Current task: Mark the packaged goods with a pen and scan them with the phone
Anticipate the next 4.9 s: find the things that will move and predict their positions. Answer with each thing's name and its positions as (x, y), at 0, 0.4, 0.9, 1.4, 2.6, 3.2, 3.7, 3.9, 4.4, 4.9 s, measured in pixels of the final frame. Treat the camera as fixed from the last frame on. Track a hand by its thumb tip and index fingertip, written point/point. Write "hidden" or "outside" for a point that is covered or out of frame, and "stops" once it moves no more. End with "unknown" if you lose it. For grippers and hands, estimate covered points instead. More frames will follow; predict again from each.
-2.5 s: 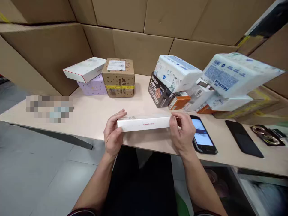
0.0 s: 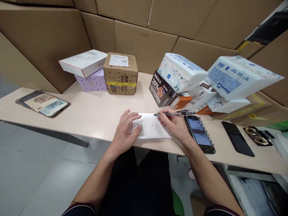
black and grey pen: (175, 113) (175, 113) (191, 122) (174, 120) hidden (177, 121) stops
rugged black phone: (200, 134) (200, 134) (200, 134) (200, 134) hidden (168, 130) stops
left hand: (140, 126)/(143, 117) (140, 126)/(143, 118) (139, 125)/(142, 118) (139, 125)/(141, 118) (139, 124)/(139, 117) (141, 128)/(147, 118) (140, 128)/(150, 121) (140, 129)/(151, 120) (141, 129)/(151, 117) (140, 129)/(152, 120)
right hand: (160, 114)/(159, 116) (160, 114)/(159, 116) (180, 114)/(178, 109) (178, 120)/(173, 111) unknown

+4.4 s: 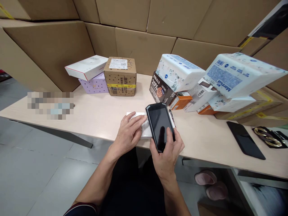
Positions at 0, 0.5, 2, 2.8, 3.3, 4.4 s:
white power bank box: (147, 127) (147, 127) (147, 127) (146, 127) (153, 126) (153, 125)
rugged black phone: (161, 126) (161, 126) (161, 126) (161, 127) (183, 132) (206, 131)
right hand: (152, 139)/(169, 127) (152, 139)/(168, 127) (152, 139)/(169, 127) (153, 139)/(170, 127) (172, 142)/(198, 133) (196, 135)/(215, 129)

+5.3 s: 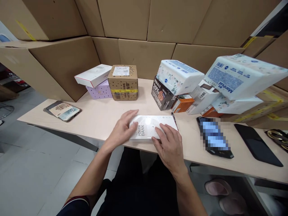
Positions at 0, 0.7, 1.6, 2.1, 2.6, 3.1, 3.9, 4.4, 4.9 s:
white power bank box: (152, 128) (152, 128) (155, 130) (156, 131) (133, 109) (158, 92) (156, 86) stops
brown printed carton with yellow tape: (123, 82) (124, 80) (128, 81) (128, 81) (128, 81) (128, 81) (124, 89) (139, 107) (155, 120)
left hand: (136, 121)/(138, 108) (127, 89)/(123, 80) (132, 99)/(131, 95) (138, 126)/(138, 123) (122, 106)/(120, 102) (157, 97)/(158, 89) (122, 102)/(118, 96) (114, 126)/(115, 106) (136, 128)/(144, 113)
right hand: (154, 137)/(156, 129) (154, 137)/(156, 129) (154, 137)/(159, 128) (164, 136)/(169, 128) (168, 138)/(169, 131) (167, 139)/(165, 134) (156, 128)/(159, 115) (147, 138)/(155, 117) (166, 153)/(155, 161)

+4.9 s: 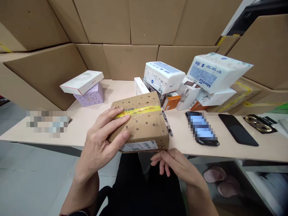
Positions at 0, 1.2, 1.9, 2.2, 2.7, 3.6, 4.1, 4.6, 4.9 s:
black and grey pen: (167, 123) hidden (190, 111) (192, 113) (243, 128) (203, 112) (211, 115) (172, 138) hidden
brown printed carton with yellow tape: (139, 122) (151, 124) (152, 121) (151, 121) (150, 122) (148, 121) (149, 121) (148, 119) (148, 119)
left hand: (126, 131)/(132, 116) (134, 150)/(128, 139) (151, 140)/(154, 130) (151, 139)/(156, 130) (151, 140)/(155, 131) (152, 138)/(153, 131) (152, 138)/(154, 131) (150, 134)/(152, 126) (149, 134)/(152, 126)
right hand: (159, 150)/(151, 160) (172, 131)/(169, 128) (189, 119)/(186, 113) (196, 119)/(195, 108) (259, 128)/(232, 112) (169, 109)/(165, 118) (189, 104)/(180, 109) (176, 129)/(168, 123) (179, 126)/(177, 115)

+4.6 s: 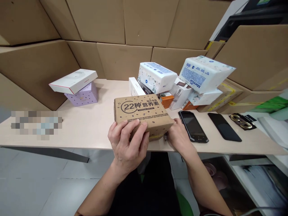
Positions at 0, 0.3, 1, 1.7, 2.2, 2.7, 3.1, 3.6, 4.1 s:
rugged black phone: (193, 126) (193, 126) (195, 127) (164, 124) (165, 125) (166, 124) (167, 125) (166, 122) (189, 124)
brown printed carton with yellow tape: (142, 117) (141, 118) (140, 120) (135, 118) (134, 117) (135, 116) (135, 116) (134, 116) (138, 117)
left hand: (144, 132)/(146, 125) (143, 133)/(145, 125) (144, 133)/(146, 125) (144, 133)/(145, 120) (144, 134)/(145, 119) (144, 133)/(146, 119) (144, 133)/(145, 119) (144, 132)/(144, 120) (145, 132)/(145, 122)
right hand: (170, 128)/(163, 122) (172, 125)/(171, 114) (188, 134)/(206, 126) (158, 140)/(175, 122) (159, 141)/(177, 122) (160, 142)/(181, 121) (160, 142)/(182, 120) (159, 140)/(180, 120) (177, 138)/(209, 126)

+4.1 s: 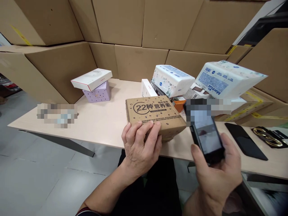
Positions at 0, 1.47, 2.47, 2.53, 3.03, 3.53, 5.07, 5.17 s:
rugged black phone: (205, 132) (219, 143) stops
brown printed carton with yellow tape: (154, 118) (130, 116) (131, 93) stops
white power bank box: (92, 79) (92, 79) (92, 79) (92, 79) (93, 78) (81, 91) (143, 119) (143, 119)
left hand: (157, 135)/(159, 124) (119, 136)/(108, 123) unknown
right hand: (189, 145)/(230, 136) (153, 142)/(159, 119) (130, 140)/(127, 123) (130, 139)/(126, 123) (127, 133)/(123, 120) (131, 122)/(129, 114) (160, 127)/(159, 124) (161, 127)/(159, 123)

